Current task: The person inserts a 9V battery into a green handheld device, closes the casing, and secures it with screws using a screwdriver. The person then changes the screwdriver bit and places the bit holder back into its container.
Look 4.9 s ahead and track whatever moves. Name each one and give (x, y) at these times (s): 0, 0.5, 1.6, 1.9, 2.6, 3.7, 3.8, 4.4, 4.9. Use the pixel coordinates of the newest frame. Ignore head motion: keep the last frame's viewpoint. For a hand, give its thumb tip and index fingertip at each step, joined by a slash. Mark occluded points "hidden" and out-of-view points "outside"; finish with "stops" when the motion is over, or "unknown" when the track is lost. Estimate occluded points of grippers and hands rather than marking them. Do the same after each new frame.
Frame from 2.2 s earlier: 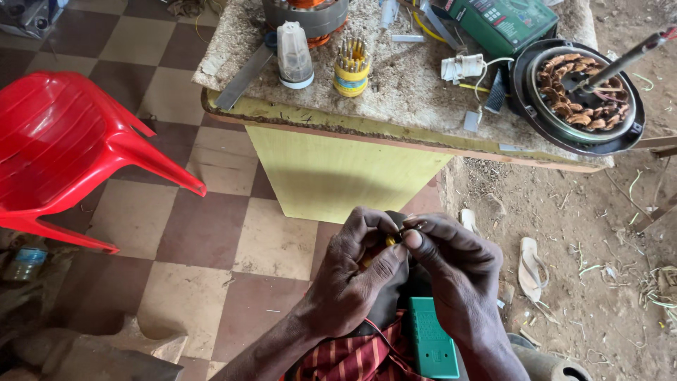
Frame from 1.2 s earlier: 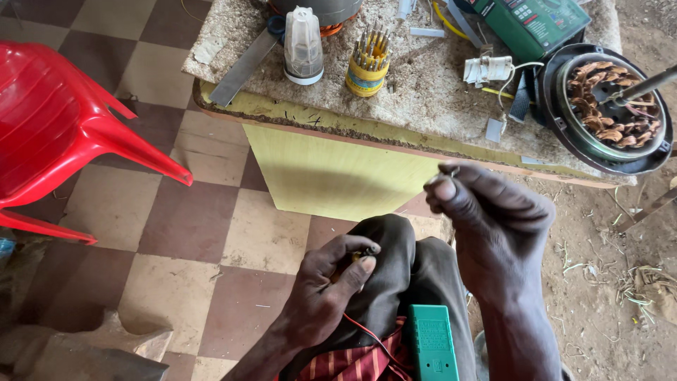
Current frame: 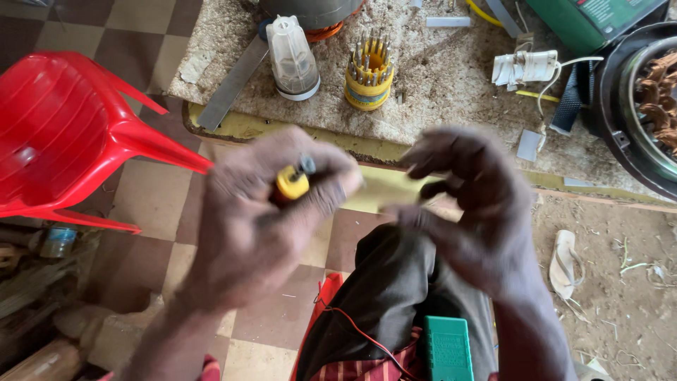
yellow and red screwdriver handle: (292, 183) (326, 59) (338, 63) (337, 63) (336, 64) (342, 67) (339, 63) (352, 63) (361, 56)
left hand: (354, 174)/(349, 178) (360, 57)/(368, 51) (365, 66)/(366, 58) (368, 65)/(365, 63) (370, 65)/(368, 59) (366, 66)/(369, 60) (350, 73)/(355, 60) (360, 70)/(367, 53) (364, 73)/(368, 42)
right hand: (389, 211)/(417, 137) (348, 108)/(399, 46) (353, 113)/(390, 73) (352, 113)/(391, 73) (355, 114)/(389, 70) (360, 116)/(388, 68) (360, 117)/(389, 75) (348, 113)/(387, 71) (350, 115)/(389, 77)

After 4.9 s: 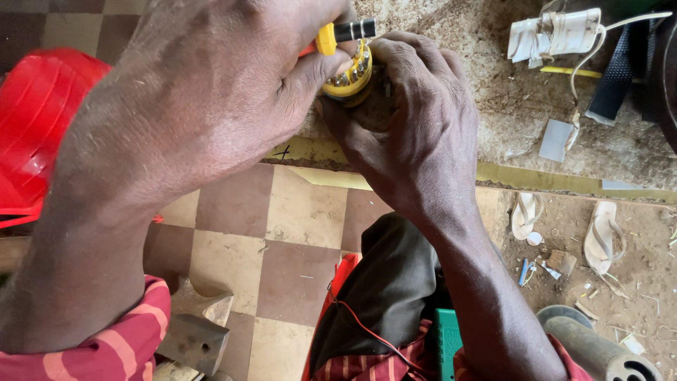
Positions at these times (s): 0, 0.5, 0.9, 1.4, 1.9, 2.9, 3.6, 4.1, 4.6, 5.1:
yellow and red screwdriver handle: (327, 38) (329, 29) (326, 26) (329, 33) (325, 22) (215, 24) (277, 117) (219, 197) (296, 236) (315, 214)
yellow cylindrical bit holder: (349, 74) (349, 75) (349, 75) (351, 76) (350, 76) (346, 63) (355, 57) (443, 14) (467, 42) (474, 49)
left hand: (333, 60)/(333, 18) (336, 45)/(319, 23) (337, 44)/(316, 28) (339, 51)/(338, 17) (354, 50)/(322, 34) (280, 13)/(268, 34) (306, 102)/outside (233, 209)/(247, 191) (302, 255)/(307, 227) (327, 236)/(327, 177)
right hand: (331, 108)/(374, 56) (333, 108)/(371, 55) (329, 109)/(371, 55) (326, 107)/(370, 54) (325, 105)/(373, 55) (328, 104)/(366, 50) (333, 97)/(365, 36) (393, 62)/(410, 29) (436, 85)/(457, 60) (445, 83)/(469, 59)

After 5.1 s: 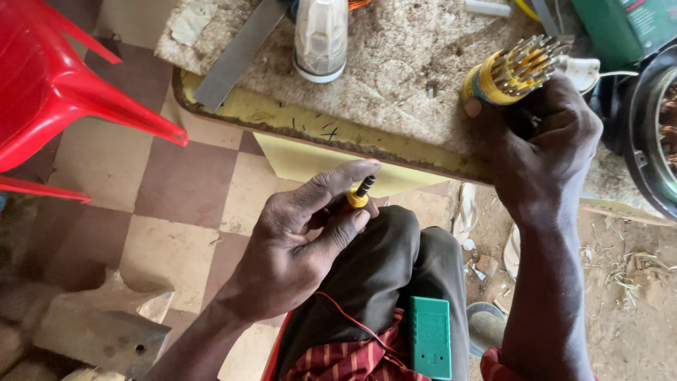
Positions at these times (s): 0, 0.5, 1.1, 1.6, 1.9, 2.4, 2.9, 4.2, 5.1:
yellow and red screwdriver handle: (358, 197) (414, 95) (387, 102) (376, 104) (366, 105) hidden hidden (425, 30) (415, 375)
yellow cylindrical bit holder: (506, 77) (567, 124) (481, 92) (457, 53) (473, 66) hidden hidden (452, 29) (445, 367)
green handheld multimeter: (431, 338) (431, 338) (431, 338) (431, 338) (431, 338) (431, 338) (437, 335) (454, 340) outside
left hand: (365, 218)/(374, 165) (417, 103)/(427, 60) (402, 94)/(407, 62) (395, 91)/(397, 80) (383, 93)/(387, 83) (364, 114)/(366, 108) (350, 108)/(352, 105) (466, 60)/(439, 9) outside/(459, 349)
right hand: (479, 100)/(497, 84) (520, 151)/(550, 122) (456, 125)/(493, 76) (431, 94)/(467, 39) (451, 97)/(491, 47) (499, 258)/(514, 225) (401, 339)/(441, 300) (413, 311)/(460, 299) (467, 312)/(415, 313)

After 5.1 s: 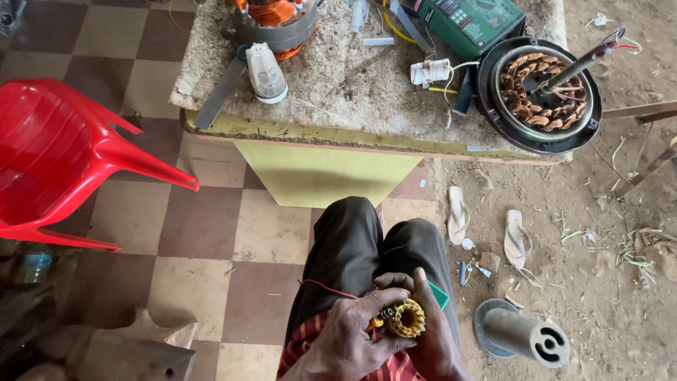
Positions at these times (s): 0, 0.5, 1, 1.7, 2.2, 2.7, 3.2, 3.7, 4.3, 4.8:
yellow and red screwdriver handle: (377, 321) (353, 297) (447, 367) (450, 338) (418, 316) (429, 307) (432, 301) (422, 299) (414, 292) (380, 282)
yellow cylindrical bit holder: (406, 317) (422, 313) (419, 311) (423, 319) (414, 318) (422, 305) (425, 301) (416, 298) (405, 291) (384, 285)
clear plastic bit holder cover: (266, 74) (266, 74) (266, 74) (266, 74) (266, 74) (266, 74) (261, 67) (239, 54) (332, 214) (356, 268)
left hand: (414, 344)/(407, 294) (372, 304)/(371, 286) (458, 380)/(444, 339) (465, 357)/(455, 323) (462, 358)/(450, 312) (395, 273)/(388, 256) (272, 71)/(226, 36) (255, 42)/(240, 42) (301, 191)/(331, 197) (363, 297)/(330, 238)
right hand: (423, 275)/(384, 285) (435, 268)/(402, 290) (430, 267)/(403, 289) (418, 280)/(398, 280) (428, 277)/(401, 267) (429, 262)/(405, 284) (431, 259)/(410, 281) (424, 256)/(403, 281) (411, 249)/(389, 272) (387, 242)/(361, 254)

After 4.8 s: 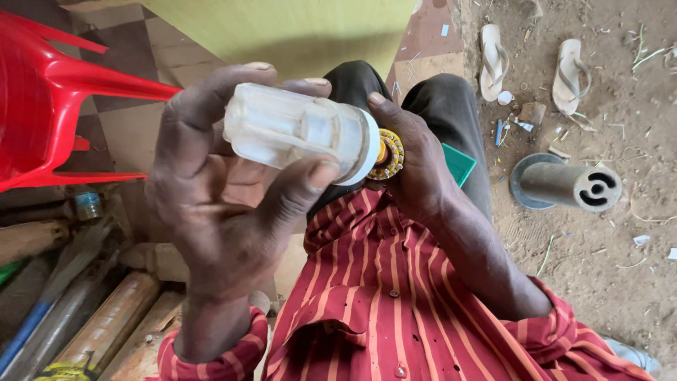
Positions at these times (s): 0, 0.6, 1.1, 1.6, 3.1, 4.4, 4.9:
yellow cylindrical bit holder: (386, 155) (383, 157) (380, 156) hidden (368, 156) (367, 147) (372, 142)
clear plastic bit holder cover: (301, 132) (387, 160) (399, 158) (420, 164) (353, 126) (375, 123) (392, 125)
left hand: (326, 173)/(261, 96) (370, 173)/(318, 109) (378, 164)/(319, 94) (385, 173)/(341, 105) (345, 161)/(291, 47) (350, 171)/(294, 27) (363, 188)/(308, 69)
right hand: (383, 99)/(351, 122) (378, 98)/(341, 118) (375, 91)/(335, 108) (370, 86)/(326, 109) (380, 104)/(348, 129) (392, 86)/(346, 120) (397, 87)/(348, 115)

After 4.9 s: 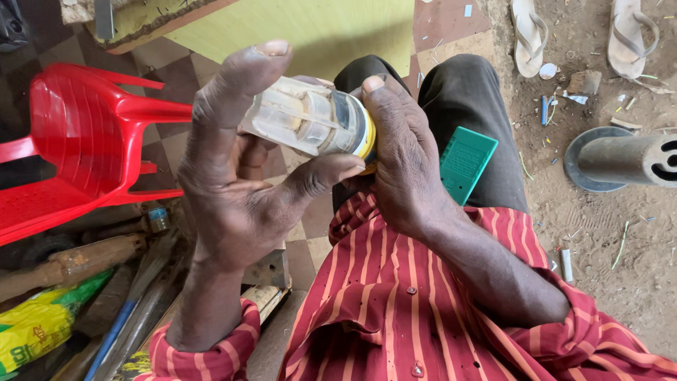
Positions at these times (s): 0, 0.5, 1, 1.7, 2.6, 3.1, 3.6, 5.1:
yellow cylindrical bit holder: (365, 138) (370, 143) (377, 142) (380, 158) hidden hidden hidden outside
clear plastic bit holder cover: (305, 120) (315, 128) (330, 133) (331, 145) (318, 157) (369, 159) outside outside
green handheld multimeter: (464, 166) (464, 166) (464, 166) (464, 166) (465, 164) (478, 176) (491, 194) (381, 282)
left hand: (349, 181)/(272, 80) (343, 181)/(268, 88) (358, 183)/(296, 96) (368, 189)/(335, 103) (353, 183)/(344, 153) (389, 182)/(382, 160) outside (391, 289)/(393, 204)
right hand: (378, 82)/(341, 115) (389, 86)/(357, 110) (386, 85)/(356, 114) (372, 96)/(347, 98) (441, 140)/(501, 125) (469, 165)/(492, 156) (495, 202)/(508, 176) (410, 286)/(387, 188)

